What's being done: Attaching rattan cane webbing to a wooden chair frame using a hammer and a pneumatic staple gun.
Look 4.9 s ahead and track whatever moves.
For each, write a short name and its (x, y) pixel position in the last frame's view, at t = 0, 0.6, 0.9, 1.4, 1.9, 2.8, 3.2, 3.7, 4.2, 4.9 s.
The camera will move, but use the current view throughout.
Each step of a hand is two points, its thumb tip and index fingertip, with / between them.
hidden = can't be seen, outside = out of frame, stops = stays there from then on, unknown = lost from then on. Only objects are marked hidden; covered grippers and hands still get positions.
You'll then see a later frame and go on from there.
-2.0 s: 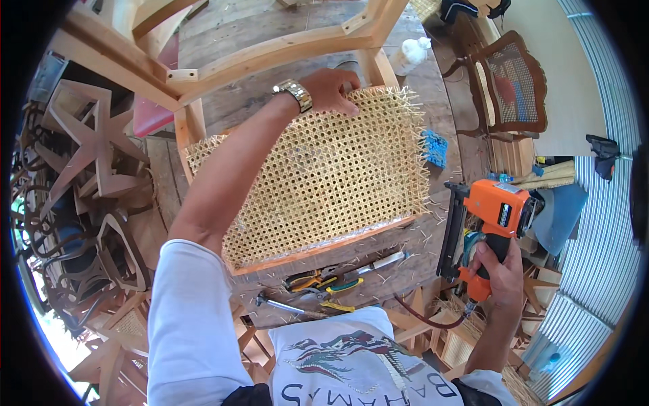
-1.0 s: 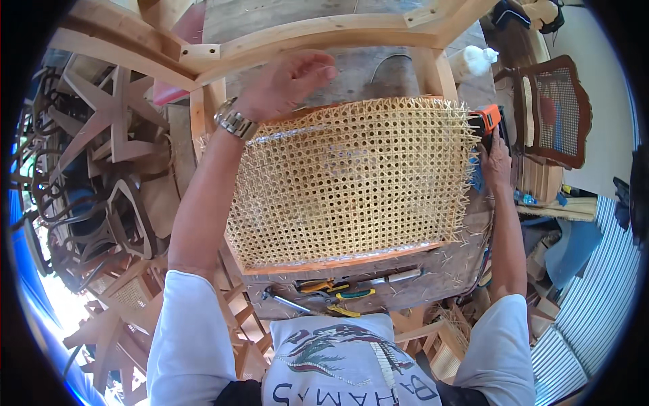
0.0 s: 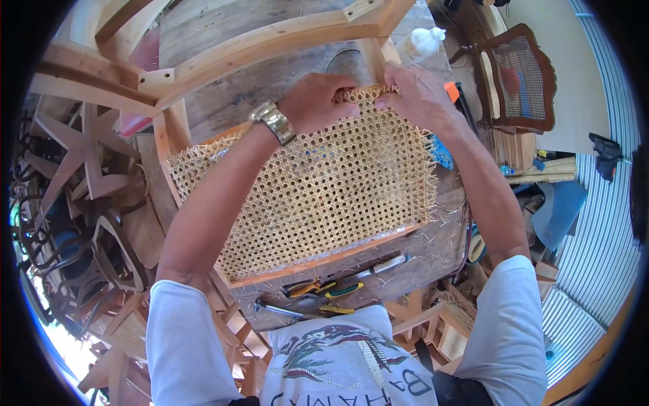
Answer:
orange pneumatic staple gun: (453, 96) (453, 96) (453, 96) (453, 96) (453, 96) (453, 96) (449, 109) (449, 103) (517, 244) (390, 256)
left hand: (359, 112)/(351, 91) (372, 106)/(348, 91) (371, 98)/(345, 92) (286, 81)/(272, 75) (216, 160)/(203, 126) (200, 224)/(171, 211) (214, 212)/(184, 190) (195, 172)/(181, 160) (210, 154)/(169, 132) (362, 104)/(357, 90)
right hand: (379, 103)/(393, 83) (383, 98)/(396, 78) (380, 95)/(392, 79) (410, 73)/(420, 52) (302, 140)/(298, 113) (460, 148)/(475, 134) (457, 118)/(469, 111) (455, 116)/(464, 99) (508, 210)/(508, 205) (431, 242)/(438, 226)

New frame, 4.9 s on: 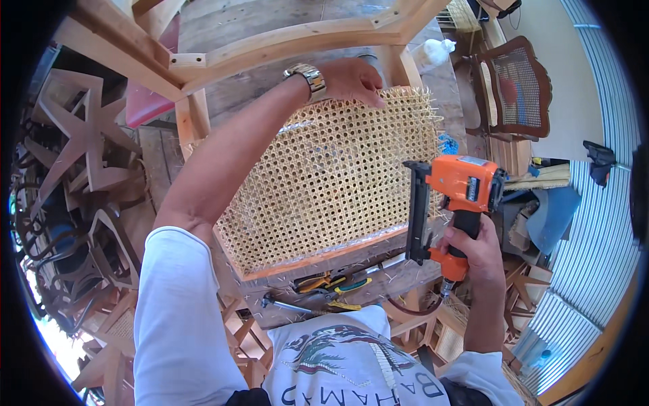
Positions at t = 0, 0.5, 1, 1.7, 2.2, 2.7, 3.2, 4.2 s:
orange pneumatic staple gun: (459, 198) (441, 164) (427, 157) (445, 156) (448, 151) (409, 138) (394, 134) (409, 147)
woven rattan cane webbing sheet: (324, 181) (324, 191) (325, 193) (323, 188) (323, 188) (314, 191) stops
left hand: (380, 105)/(374, 93) (396, 111)/(401, 90) (381, 101)/(379, 72) (375, 109)/(368, 96) (398, 118)/(399, 91) (406, 116)/(400, 92) stops
right hand: (445, 230)/(450, 216) (429, 208)/(435, 199) (425, 203)/(432, 197) (439, 195)/(440, 192) (437, 189)/(439, 182) (402, 174)/(401, 173) (389, 166)/(388, 166) (399, 178)/(401, 177)

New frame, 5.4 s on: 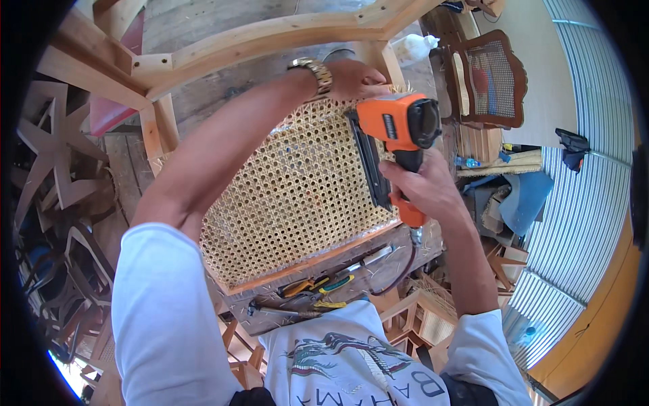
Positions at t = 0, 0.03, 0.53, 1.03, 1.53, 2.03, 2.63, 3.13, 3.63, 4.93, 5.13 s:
orange pneumatic staple gun: (396, 137) (401, 136) (421, 137) (415, 134) (404, 132) (432, 136) (422, 132) (416, 128) (437, 128) (429, 123) (426, 126)
woven rattan cane webbing sheet: (294, 187) (292, 185) (298, 183) (296, 183) (295, 184) (304, 181) (298, 183) (300, 182) (304, 177) (300, 176) (298, 178)
left hand: (385, 94)/(378, 83) (382, 88)/(373, 79) (389, 90)/(353, 96) (387, 93)/(359, 97) (387, 93)/(359, 96) (402, 95)/(373, 92) (400, 95)/(374, 90) (401, 92)/(373, 85) (400, 93)/(375, 91) (393, 91)/(368, 86) (397, 90)/(368, 87)
right hand: (386, 168)/(387, 168) (392, 167)/(393, 167) (409, 162)/(409, 161) (401, 159)/(403, 157) (391, 156)/(393, 157) (419, 161)/(419, 159) (409, 156)/(410, 153) (407, 152)/(408, 152) (427, 152)/(429, 147) (418, 148)/(420, 148) (415, 150)/(418, 150)

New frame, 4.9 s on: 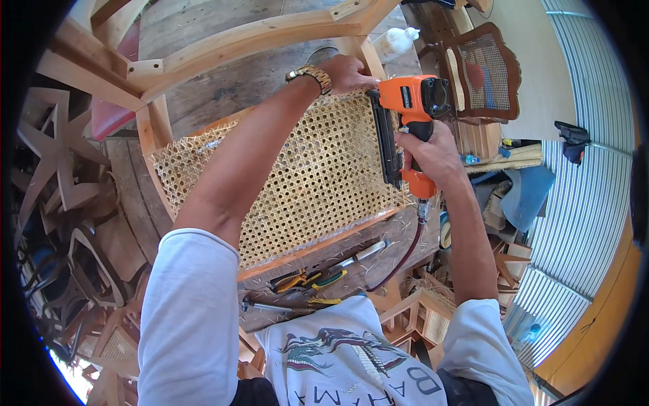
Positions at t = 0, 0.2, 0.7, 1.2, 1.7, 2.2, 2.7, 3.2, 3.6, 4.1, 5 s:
orange pneumatic staple gun: (410, 112) (407, 114) (404, 115) (405, 120) (397, 118) (397, 119) (387, 120) (388, 123) (382, 122) (383, 117) (375, 115)
left hand: (377, 84)/(354, 82) (380, 83)/(353, 83) (383, 81)/(352, 81) (148, 99)/(148, 93) (130, 139)/(149, 136) (148, 102)/(160, 102) (157, 100)/(153, 100) (159, 101)/(145, 107) (161, 100)/(144, 109) (164, 98)/(147, 104) (166, 99)/(149, 105)
right hand: (399, 137)/(403, 137) (397, 139)/(400, 139) (395, 141)/(397, 144) (392, 145)/(393, 147) (384, 144)/(388, 144) (383, 144)/(387, 146) (377, 145)/(381, 150) (376, 146)/(380, 150) (370, 146)/(374, 150) (374, 142)/(379, 143) (366, 143)/(369, 145)

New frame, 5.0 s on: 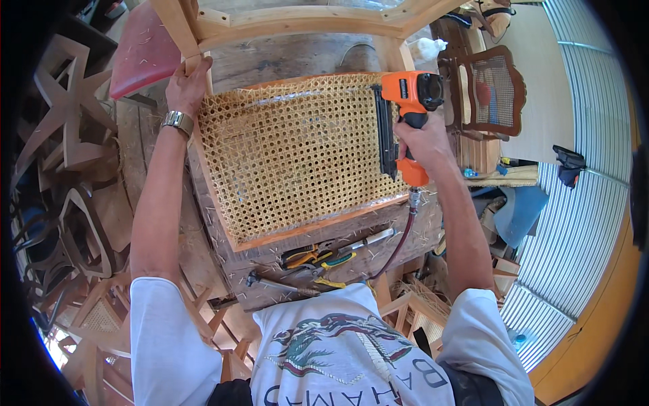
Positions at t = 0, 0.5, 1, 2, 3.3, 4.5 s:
orange pneumatic staple gun: (408, 105) (406, 108) (403, 106) (398, 105) (387, 107) (371, 107)
left hand: (210, 59)/(186, 64) (213, 57)/(185, 63) (210, 58)/(189, 60) (216, 55)/(188, 62) (215, 56)/(195, 56) (219, 56)/(196, 55)
right hand: (397, 127)/(399, 130) (395, 132)/(398, 133) (392, 131)/(395, 131) (385, 129)/(388, 131) (374, 132)/(376, 135) (363, 135)/(367, 137)

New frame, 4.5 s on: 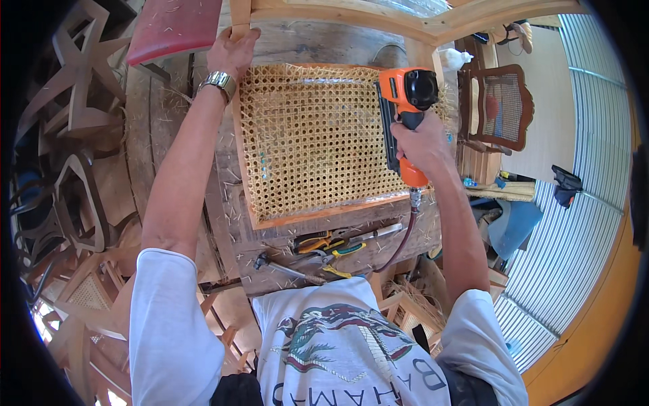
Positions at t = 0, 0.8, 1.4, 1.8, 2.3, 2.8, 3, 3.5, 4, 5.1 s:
orange pneumatic staple gun: (407, 104) (410, 103) (408, 102) (407, 103) (400, 102) (382, 107) (365, 106) (343, 105) (334, 100) (327, 95)
left hand: (258, 32)/(231, 28) (260, 29)/(229, 29) (260, 30)/(231, 28) (260, 30)/(230, 26) (262, 30)/(233, 28) (269, 28)/(239, 29) (269, 28)/(241, 29) (271, 30)/(254, 31) (276, 33)/(258, 31) (274, 29)/(260, 31)
right hand: (397, 128)/(399, 131) (397, 125)/(399, 126) (392, 127)/(397, 128) (394, 126)/(397, 128) (385, 126)/(388, 131) (367, 135)/(373, 137) (350, 136)/(355, 138) (327, 137)/(331, 141) (318, 131)/(323, 130) (314, 128)/(319, 129)

